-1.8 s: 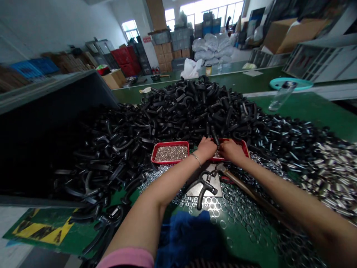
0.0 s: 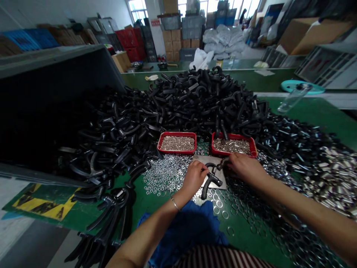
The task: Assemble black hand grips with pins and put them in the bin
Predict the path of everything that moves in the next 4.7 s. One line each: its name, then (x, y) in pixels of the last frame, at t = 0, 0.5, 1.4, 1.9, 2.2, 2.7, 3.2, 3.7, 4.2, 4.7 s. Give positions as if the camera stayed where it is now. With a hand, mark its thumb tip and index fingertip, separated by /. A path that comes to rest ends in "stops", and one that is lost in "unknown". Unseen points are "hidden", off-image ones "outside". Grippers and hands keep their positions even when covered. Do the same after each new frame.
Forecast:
black hand grip: (210, 176) (212, 175) (211, 176) (207, 169) stops
wooden-handled hammer: (248, 177) (254, 180) (251, 176) (289, 187) stops
red-handled screwdriver: (240, 178) (240, 178) (240, 178) (240, 178) (242, 170) (218, 152) (217, 151) (213, 151) (210, 152) (214, 143)
left hand: (207, 170)/(207, 171) (214, 185)/(212, 174) (210, 182)/(205, 162) (201, 172)/(201, 164) (204, 177)/(203, 166) stops
right hand: (227, 165)/(229, 164) (241, 173)/(242, 173) (245, 177)/(247, 174) (248, 175)/(245, 171) (238, 172)/(239, 171) (216, 156)/(217, 157) (215, 157)/(216, 158) (216, 156)/(216, 158) (210, 160)/(212, 161) (220, 146)/(218, 150)

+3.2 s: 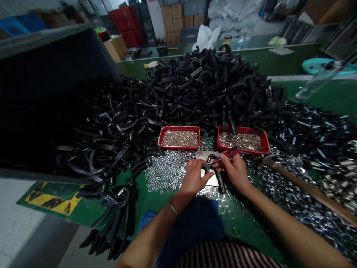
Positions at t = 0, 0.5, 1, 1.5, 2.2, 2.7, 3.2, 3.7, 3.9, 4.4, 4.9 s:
red-handled screwdriver: (226, 156) (221, 155) (217, 156) (223, 147) (216, 164) (239, 167) hidden hidden hidden hidden hidden
left hand: (212, 174)/(207, 164) (212, 175)/(207, 164) (211, 175)/(207, 164) (210, 175)/(207, 163) (211, 174)/(208, 165) (208, 167)/(207, 158) (174, 136)/(175, 137) (174, 136)/(175, 137) (173, 144)/(174, 144) (200, 165)/(200, 167) (213, 167)/(209, 166)
right hand: (221, 155)/(222, 156) (222, 154)/(222, 156) (216, 158)/(217, 159) (228, 143)/(225, 147) (221, 149)/(220, 155) (236, 164)/(242, 163) (186, 141)/(186, 142) (189, 133)/(188, 135) (207, 147)/(208, 148) (213, 167)/(213, 168) (226, 170)/(219, 164)

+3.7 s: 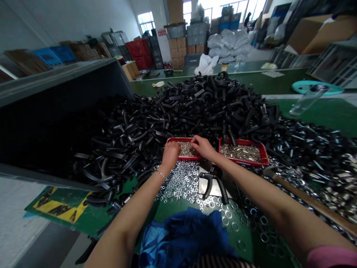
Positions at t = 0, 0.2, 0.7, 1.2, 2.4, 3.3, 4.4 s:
wooden-handled hammer: (304, 198) (304, 198) (304, 198) (304, 198) (261, 198) (254, 189) (265, 193)
left hand: (179, 147)/(180, 148) (178, 154)/(179, 155) (203, 175)/(203, 176) (215, 176)/(212, 176) (180, 148)/(180, 149) (204, 158)/(206, 160) (213, 168)/(214, 169)
right hand: (192, 145)/(191, 146) (210, 157)/(210, 159) (216, 177)/(215, 178) (228, 180)/(221, 174) (253, 195)/(254, 198) (243, 185)/(245, 195) (251, 188)/(246, 192)

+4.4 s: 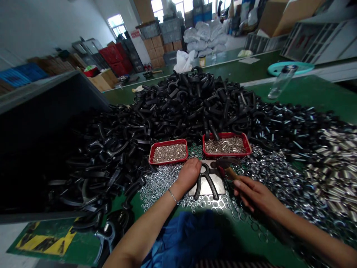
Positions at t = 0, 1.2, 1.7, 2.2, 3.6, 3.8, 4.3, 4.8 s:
black hand grip: (205, 176) (202, 183) (96, 250) (110, 229) stops
wooden-handled hammer: (245, 186) hidden hidden (278, 195) stops
small metal cylinder: hidden hidden hidden hidden hidden (270, 158) (210, 188) (212, 189)
left hand: (200, 166)/(202, 167) (200, 192)/(194, 190) (89, 265)/(88, 257) (137, 214)/(142, 208) (151, 195)/(153, 188) (165, 188)/(167, 182) (207, 186)/(208, 183) (208, 192)/(212, 188)

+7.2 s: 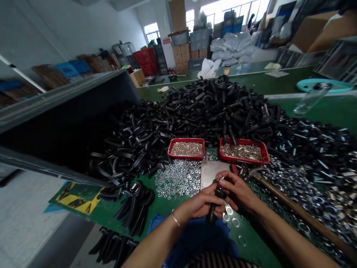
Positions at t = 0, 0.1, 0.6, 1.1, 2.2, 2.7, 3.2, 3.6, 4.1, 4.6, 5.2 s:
curved black grip handle: (215, 203) (207, 201) (163, 194) (201, 179) (223, 178) (216, 177) (218, 181) (221, 181) stops
small metal cylinder: (220, 180) (210, 177) (157, 175) (193, 165) (210, 160) (204, 161) (211, 166) (208, 164) (212, 166) stops
left hand: (224, 204)/(228, 189) (210, 192)/(218, 186) (162, 178)/(166, 179) (198, 165)/(202, 168) (219, 160)/(218, 165) (211, 161)/(212, 165) (217, 165)/(220, 170) (215, 164)/(218, 167) (218, 167)/(218, 169) stops
right hand: (220, 181)/(219, 180) (210, 178)/(209, 178) (183, 173)/(182, 172) (208, 175)/(208, 174) (280, 177)/(272, 170) (333, 164)/(334, 165) (232, 178)/(229, 178) (228, 178)/(225, 172) (223, 173)/(223, 182) (226, 174)/(222, 191) (223, 177)/(223, 190)

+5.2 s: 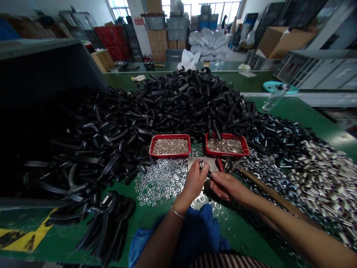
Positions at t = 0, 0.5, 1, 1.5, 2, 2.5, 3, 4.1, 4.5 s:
wooden-handled hammer: (270, 193) (270, 193) (270, 193) (267, 188) (270, 178) (250, 182) (249, 183) (252, 187) (252, 187)
curved black grip handle: (210, 179) (213, 178) (206, 174) (206, 174) (205, 174) (204, 175) (204, 173) (217, 194) (219, 194)
small metal cylinder: (201, 165) (208, 164) (211, 169) (211, 169) (211, 169) (211, 169) hidden (217, 174) (219, 173)
left hand: (208, 165)/(209, 166) (211, 167)/(211, 169) (217, 147)/(217, 149) (217, 142)/(218, 143) (205, 165)/(205, 166) (204, 165)/(203, 167) (210, 180)/(205, 164) (186, 131)/(187, 129) (188, 125)/(189, 123)
right hand: (214, 174)/(214, 187) (215, 175)/(213, 184) (253, 190)/(245, 188) (257, 183)/(256, 181) (261, 180)/(263, 180) (242, 181)/(241, 180) (241, 181)/(238, 178) (223, 172)/(217, 178) (223, 172)/(218, 178)

